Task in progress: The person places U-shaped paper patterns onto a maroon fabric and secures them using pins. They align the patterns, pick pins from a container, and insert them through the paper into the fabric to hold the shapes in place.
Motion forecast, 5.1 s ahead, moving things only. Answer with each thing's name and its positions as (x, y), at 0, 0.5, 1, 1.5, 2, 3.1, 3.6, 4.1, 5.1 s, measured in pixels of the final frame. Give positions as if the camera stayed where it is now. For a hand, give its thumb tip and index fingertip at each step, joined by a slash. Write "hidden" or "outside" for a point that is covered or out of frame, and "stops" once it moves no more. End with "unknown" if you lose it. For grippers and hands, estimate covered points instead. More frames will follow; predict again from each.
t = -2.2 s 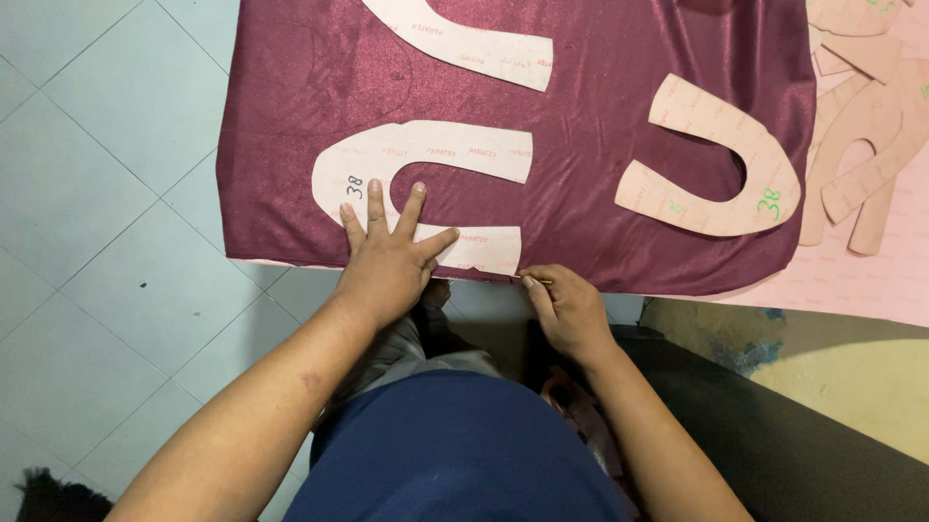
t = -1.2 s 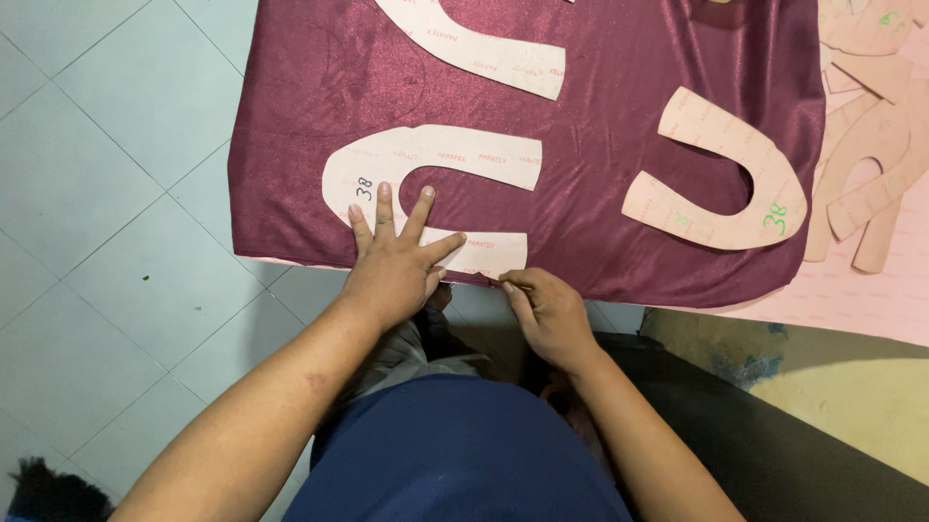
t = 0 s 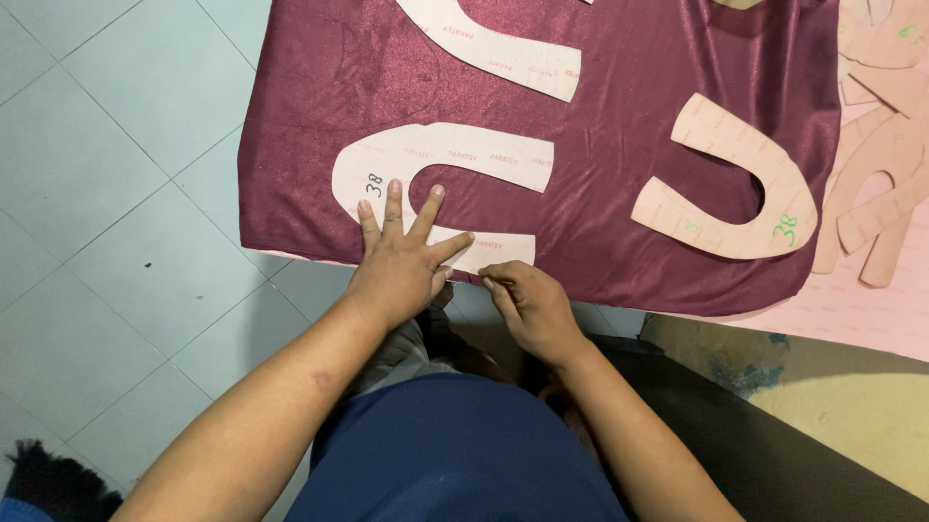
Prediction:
thin gold pen refill: (495, 280) (500, 277) (474, 278) (453, 266) (457, 251) (427, 253) (436, 250) (478, 259) (546, 262)
left hand: (448, 276)/(470, 237) (448, 276)/(459, 222) (436, 259)/(444, 236) (414, 248)/(395, 197) (410, 234)/(395, 199) (388, 212)/(388, 191) (383, 207)/(390, 191) (402, 218)/(384, 199) (447, 253)/(422, 215)
right hand: (489, 285)/(486, 275) (492, 282)/(487, 272) (467, 282)/(461, 272) (446, 272)/(444, 263) (451, 254)/(448, 247) (426, 259)/(418, 247) (436, 251)/(433, 242) (473, 260)/(471, 250) (536, 262)/(531, 254)

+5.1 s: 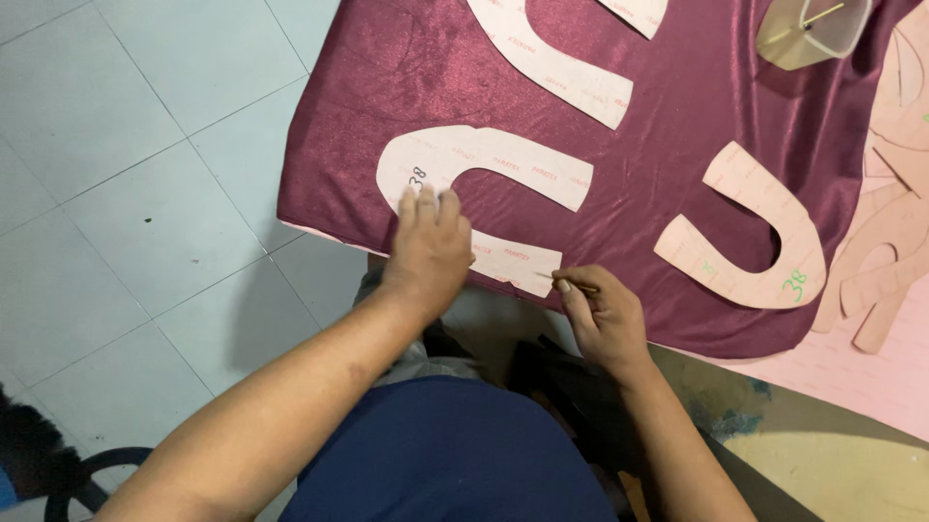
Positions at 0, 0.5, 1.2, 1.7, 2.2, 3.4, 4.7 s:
thin gold pen refill: (572, 283) (442, 235) (402, 190) (397, 165) (398, 167) (433, 146) (575, 225)
left hand: (470, 258)/(452, 217) (489, 280)/(489, 246) (475, 263)/(477, 241) (455, 254)/(457, 219) (460, 245)/(456, 238) (457, 229)/(466, 207) (563, 198)/(587, 202)
right hand: (562, 281)/(558, 272) (445, 247)/(435, 239) (402, 200)/(398, 190) (408, 176)/(399, 163) (414, 177)/(399, 162) (441, 159)/(437, 150) (587, 260)/(570, 240)

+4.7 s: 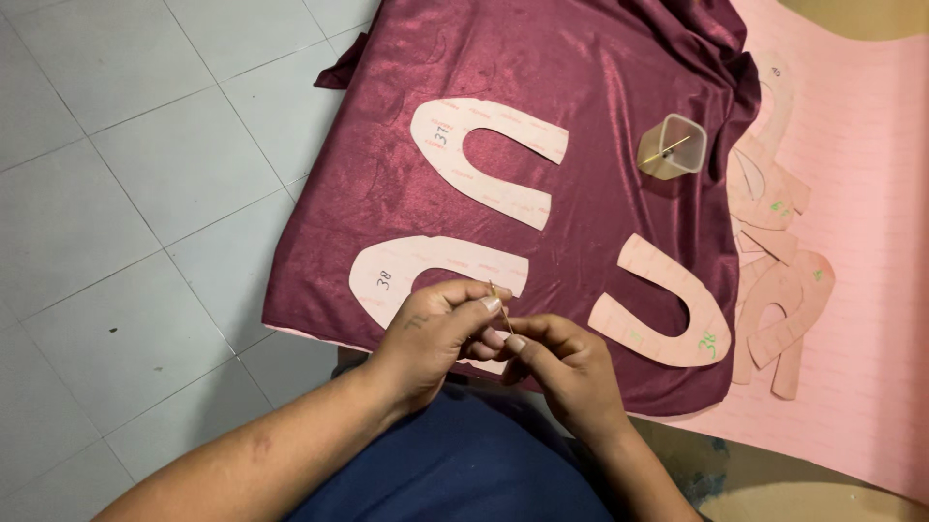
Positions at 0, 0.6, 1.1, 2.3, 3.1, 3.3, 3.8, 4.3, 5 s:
thin gold pen refill: (505, 318) (538, 356) (546, 368) (612, 397) (614, 400) (604, 396) (538, 378) (434, 276) (467, 273)
left hand: (491, 300)/(511, 300) (526, 321)/(538, 325) (531, 338)/(534, 331) (554, 393)/(557, 389) (539, 380)/(539, 386) (535, 385)/(539, 390) (443, 337)/(447, 337) (385, 322)/(399, 295) (382, 315)/(394, 297)
right hand: (518, 344)/(505, 329) (549, 375)/(530, 373) (553, 381)/(534, 375) (583, 395)/(577, 378) (586, 398)/(586, 381) (578, 404)/(583, 382) (509, 383)/(505, 369) (435, 277)/(430, 268) (460, 269)/(457, 265)

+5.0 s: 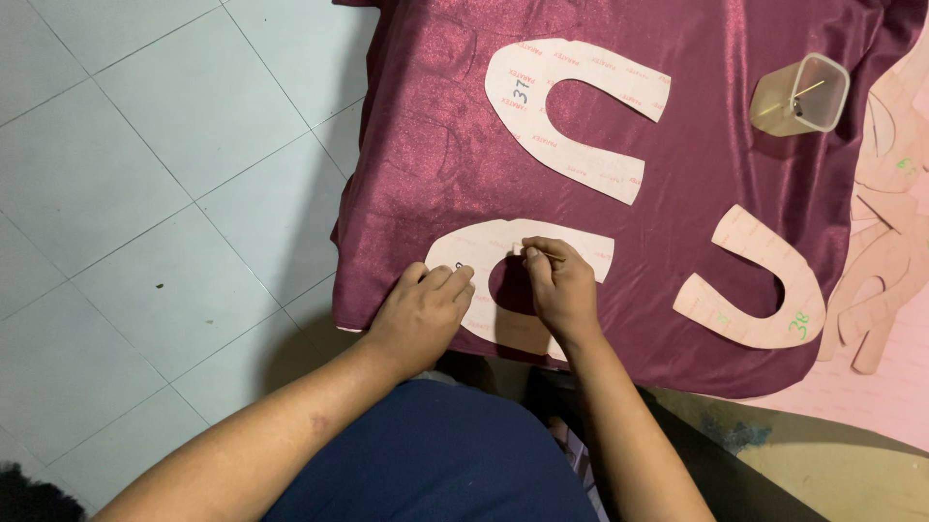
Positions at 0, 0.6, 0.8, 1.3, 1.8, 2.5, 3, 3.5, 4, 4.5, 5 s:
thin gold pen refill: (543, 252) (590, 254) (607, 261) (475, 243) (503, 235) (513, 235) (551, 232) (531, 233) (457, 250) (452, 261) (445, 272)
left hand: (456, 308)/(467, 287) (454, 307)/(466, 290) (456, 308)/(466, 289) (455, 320)/(452, 316) (460, 315)/(464, 291) (457, 313)/(465, 281) (462, 316)/(472, 290) (465, 313)/(470, 293) (454, 339)/(445, 331) (462, 335)/(466, 296) (474, 335)/(473, 293)
right hand: (536, 249)/(530, 242) (583, 251)/(577, 246) (591, 256)/(581, 250) (482, 247)/(473, 236) (498, 237)/(498, 227) (508, 235)/(507, 227) (550, 232)/(546, 224) (531, 232)/(528, 224) (466, 265)/(459, 253) (461, 277)/(452, 262) (456, 274)/(450, 264)

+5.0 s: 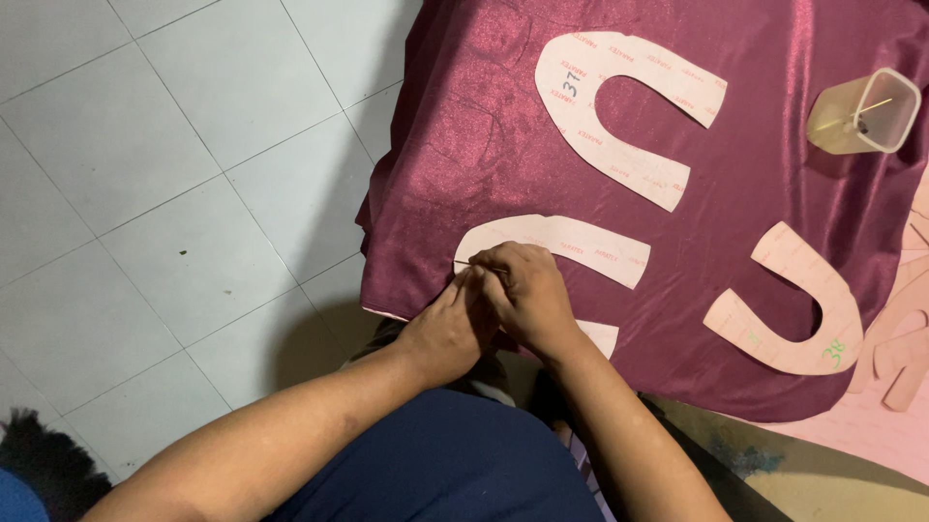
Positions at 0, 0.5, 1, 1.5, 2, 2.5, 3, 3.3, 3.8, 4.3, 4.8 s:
thin gold pen refill: (475, 264) (488, 240) (519, 229) (504, 236) (548, 227) (561, 225) (515, 231) (570, 225) (590, 235) (616, 248) (640, 261)
left hand: (496, 331)/(500, 288) (486, 328)/(496, 295) (488, 328)/(483, 315) (485, 332)/(478, 319) (487, 320)/(495, 295) (486, 328)/(499, 291) (486, 338)/(483, 319) (495, 310)/(503, 287) (509, 273)/(540, 234) (495, 273)/(539, 232) (490, 273)/(535, 233)
right hand: (486, 267)/(480, 257) (499, 248)/(497, 238) (521, 250)/(513, 232) (519, 245)/(515, 233) (547, 231)/(543, 223) (554, 223)/(555, 220) (521, 236)/(521, 229) (565, 226)/(563, 222) (594, 239)/(588, 234) (613, 247)/(608, 242) (640, 255)/(633, 252)

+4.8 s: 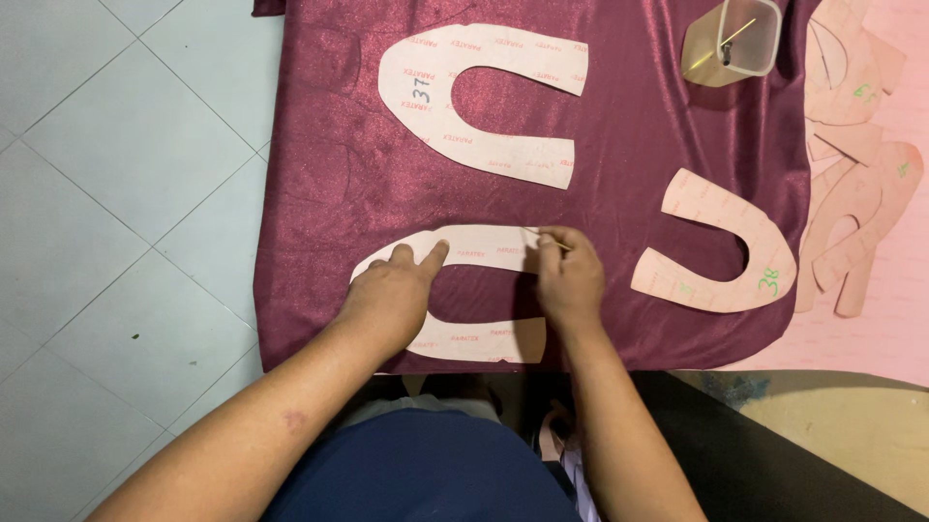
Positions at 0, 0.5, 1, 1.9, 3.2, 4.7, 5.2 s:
thin gold pen refill: (552, 241) (491, 304) (380, 287) (389, 310) (433, 320) (549, 351) (554, 326)
left hand: (401, 294)/(439, 241) (408, 298)/(422, 281) (436, 360)/(429, 352) (458, 359)/(450, 352) (389, 292)/(415, 271) (475, 334)/(424, 303) (485, 329)/(416, 297)
right hand: (549, 236)/(544, 233) (475, 305)/(468, 305) (393, 289)/(381, 282) (402, 305)/(391, 301) (443, 319)/(437, 315) (552, 360)/(542, 347) (551, 334)/(550, 325)

